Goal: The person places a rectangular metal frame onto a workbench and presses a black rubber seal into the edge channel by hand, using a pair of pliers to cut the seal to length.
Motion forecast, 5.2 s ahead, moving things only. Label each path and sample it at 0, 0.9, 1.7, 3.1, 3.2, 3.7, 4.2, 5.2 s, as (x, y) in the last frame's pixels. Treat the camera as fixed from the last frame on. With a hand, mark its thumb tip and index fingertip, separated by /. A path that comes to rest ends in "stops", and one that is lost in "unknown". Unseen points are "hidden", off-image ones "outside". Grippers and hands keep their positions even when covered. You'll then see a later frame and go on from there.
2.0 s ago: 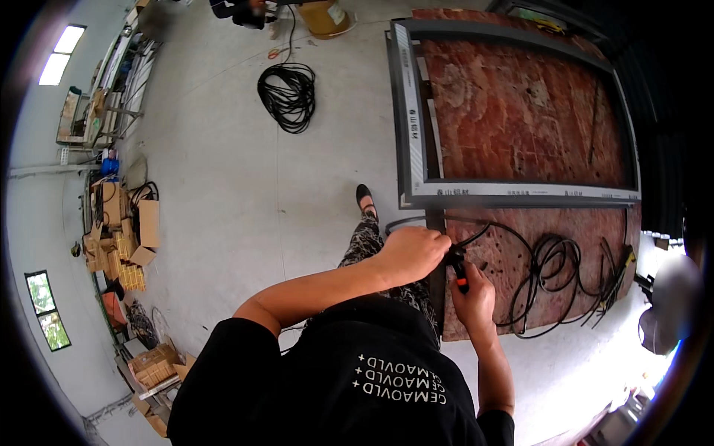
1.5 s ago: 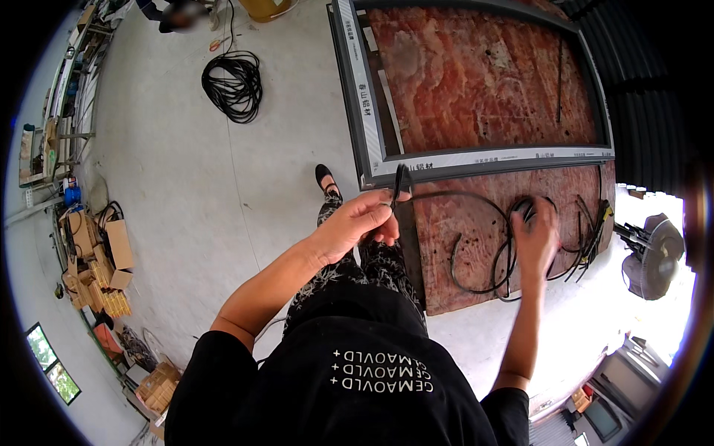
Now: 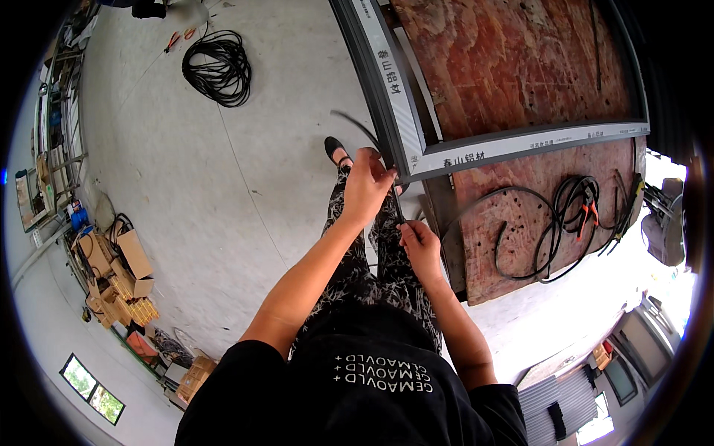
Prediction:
left hand: (391, 168)/(383, 168) (388, 154)/(387, 162) (357, 103)/(360, 107) (366, 88)/(371, 93) (367, 90)/(372, 96) (370, 106)/(377, 111) (377, 117)/(382, 122) (369, 119)/(375, 122)
right hand: (405, 228)/(401, 230) (410, 225)/(405, 228) (413, 225)/(411, 227) (412, 222)/(409, 225) (412, 223)/(410, 226) (415, 222)/(412, 225) (413, 224)/(412, 225) (414, 220)/(413, 217)

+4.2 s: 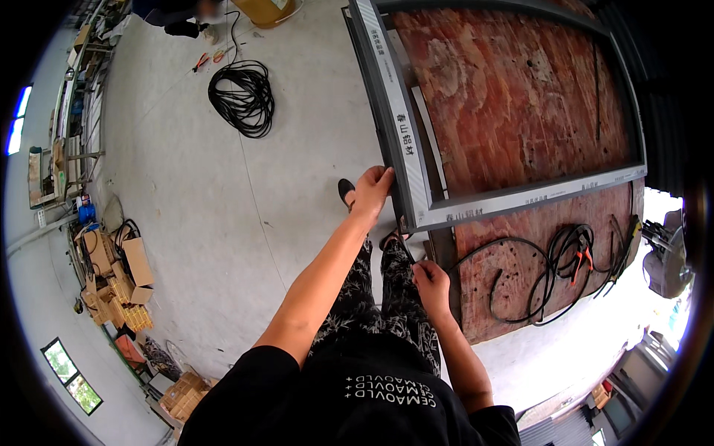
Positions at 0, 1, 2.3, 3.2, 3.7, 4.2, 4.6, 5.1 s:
orange-handled pliers: (582, 258) (582, 258) (582, 258) (582, 258) (582, 258) (582, 258) (582, 258) (566, 263)
long black rubber seal: (406, 250) (408, 249) (414, 245) (420, 234) (425, 230) (482, 270) (517, 226) (494, 228)
left hand: (391, 169)/(395, 173) (384, 169)/(389, 172) (398, 210)/(400, 216) (409, 226)/(410, 232) (417, 225)/(416, 228) (412, 224)/(410, 225) (405, 223)/(405, 225) (406, 226)/(405, 230)
right hand: (416, 267)/(414, 269) (417, 264)/(416, 262) (424, 260)/(427, 251) (439, 234)/(436, 225) (439, 233)/(438, 226) (541, 318)/(540, 312) (603, 259)/(606, 256) (564, 259)/(569, 259)

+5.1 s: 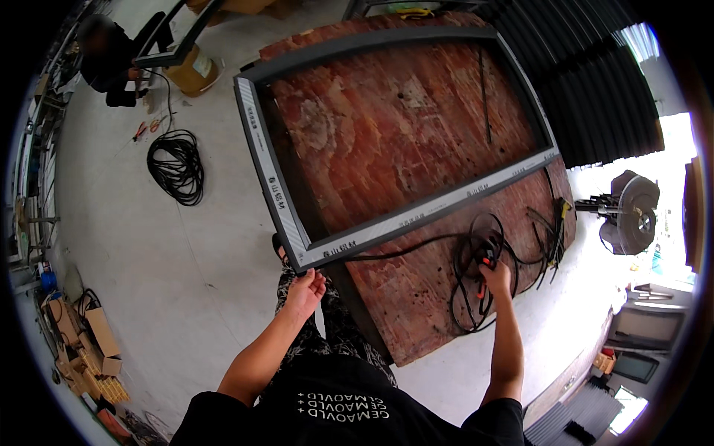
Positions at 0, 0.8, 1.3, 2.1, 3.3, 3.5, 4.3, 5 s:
rectangular gray metal frame: (399, 136) (403, 133) (369, 192) (376, 168) (372, 171) (372, 176) (386, 191) (389, 196)
orange-handled pliers: (486, 265) (463, 173) (379, 279) (406, 194) (377, 175) stops
long black rubber seal: (396, 253) (398, 235) (272, 278) (331, 177) (339, 276) (344, 280) (343, 278) (302, 309)
left hand: (311, 268)/(311, 272) (295, 271)/(299, 272) (205, 208)/(209, 205) (248, 129)/(253, 133) (261, 156)/(265, 162) (265, 165)/(269, 171) (283, 197)/(284, 204) (269, 178)/(274, 182)
right hand: (484, 262)/(492, 260) (462, 182)/(470, 177) (375, 292)/(391, 296) (397, 203)/(415, 202) (392, 316)/(394, 320) (394, 316)/(394, 320) (383, 314)/(385, 309) (327, 403)/(331, 394)

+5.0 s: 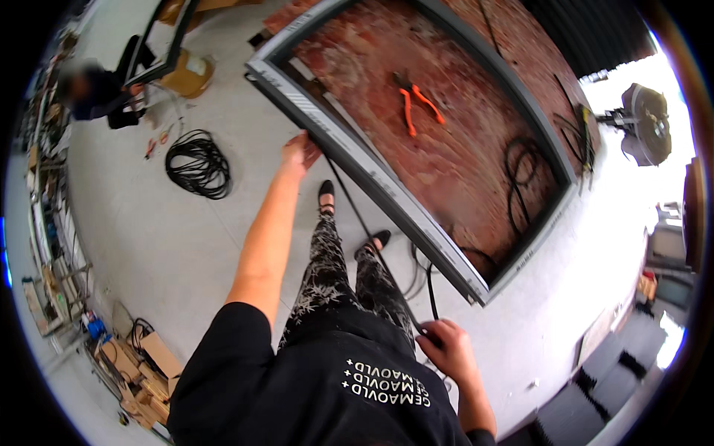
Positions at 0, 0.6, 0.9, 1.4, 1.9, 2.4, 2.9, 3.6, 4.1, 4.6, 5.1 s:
rectangular gray metal frame: (424, 128) (429, 131) (423, 133) (425, 140) (425, 139) (429, 136) (431, 140) (418, 128) (415, 126) (405, 112) (424, 115)
long black rubber seal: (374, 245) (382, 261) (399, 255) (463, 304) (451, 298) (469, 303) (473, 302) (417, 276) (404, 280) (403, 275) (436, 278)
left hand: (306, 132)/(311, 136) (310, 135)/(317, 141) (313, 138)/(321, 142) (324, 145)/(330, 147) (327, 145)/(331, 147) (336, 153)/(340, 155) (358, 175)/(361, 177) (374, 189)/(379, 193) (324, 145)/(329, 152) (266, 90)/(271, 97) (356, 178)/(366, 186)
right hand: (421, 338)/(424, 326) (423, 367)/(425, 367) (465, 359)/(470, 350) (498, 339)/(492, 349) (500, 348)/(491, 364) (490, 317)/(487, 326) (491, 312)/(492, 314) (488, 270)/(491, 259) (479, 260)/(479, 260) (481, 265)/(483, 265) (477, 263)/(478, 258)

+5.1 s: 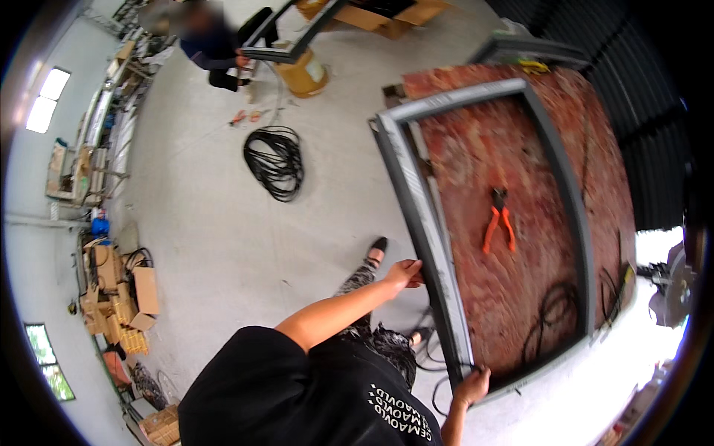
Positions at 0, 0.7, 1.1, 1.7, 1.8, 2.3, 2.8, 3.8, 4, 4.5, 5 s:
rectangular gray metal frame: (500, 229) (506, 260) (508, 265) (508, 260) (507, 262) (507, 261) (515, 281) (511, 293) stops
long black rubber seal: (441, 369) (466, 415) (459, 416) (462, 409) (460, 408) (457, 405) stops
left hand: (419, 258)/(423, 267) (421, 265)/(425, 267) (425, 271)/(427, 273) (435, 296)/(435, 295) (435, 297)/(436, 298) (443, 318)/(442, 319) (447, 344)/(448, 343) (445, 350)/(447, 351) (446, 352)/(446, 354) (449, 366)/(447, 364) (449, 369)/(446, 368)
right hand: (479, 370)/(482, 367) (465, 427)/(471, 423) (460, 426)/(462, 422) (465, 417)/(466, 413) (464, 417)/(465, 413) (460, 414)/(462, 410) (459, 415)/(461, 411) stops

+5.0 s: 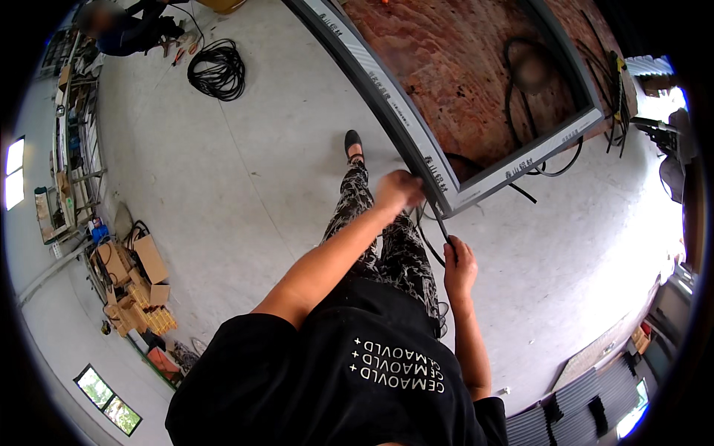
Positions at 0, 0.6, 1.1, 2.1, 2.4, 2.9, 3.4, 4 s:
rectangular gray metal frame: (455, 58) (442, 30) (429, 12) (502, 9) outside outside outside outside
long black rubber seal: (442, 226) (426, 223) (396, 218) (325, 112) (307, 73) (283, 79) (260, 50) (277, 23)
left hand: (419, 178)/(417, 181) (384, 135)/(397, 141) (349, 128)/(365, 137) (328, 17)/(348, 38) (277, 55)/(303, 66) (266, 116)/(264, 125) (256, 94)/(255, 101) (275, 55)/(283, 59)
right hand: (448, 246)/(451, 239) (468, 230)/(470, 226) (514, 135)/(528, 143) (510, 123)/(519, 150) (435, 58)/(451, 87) (399, 37)/(410, 57) (401, 38)/(411, 57) (394, 38)/(401, 56)

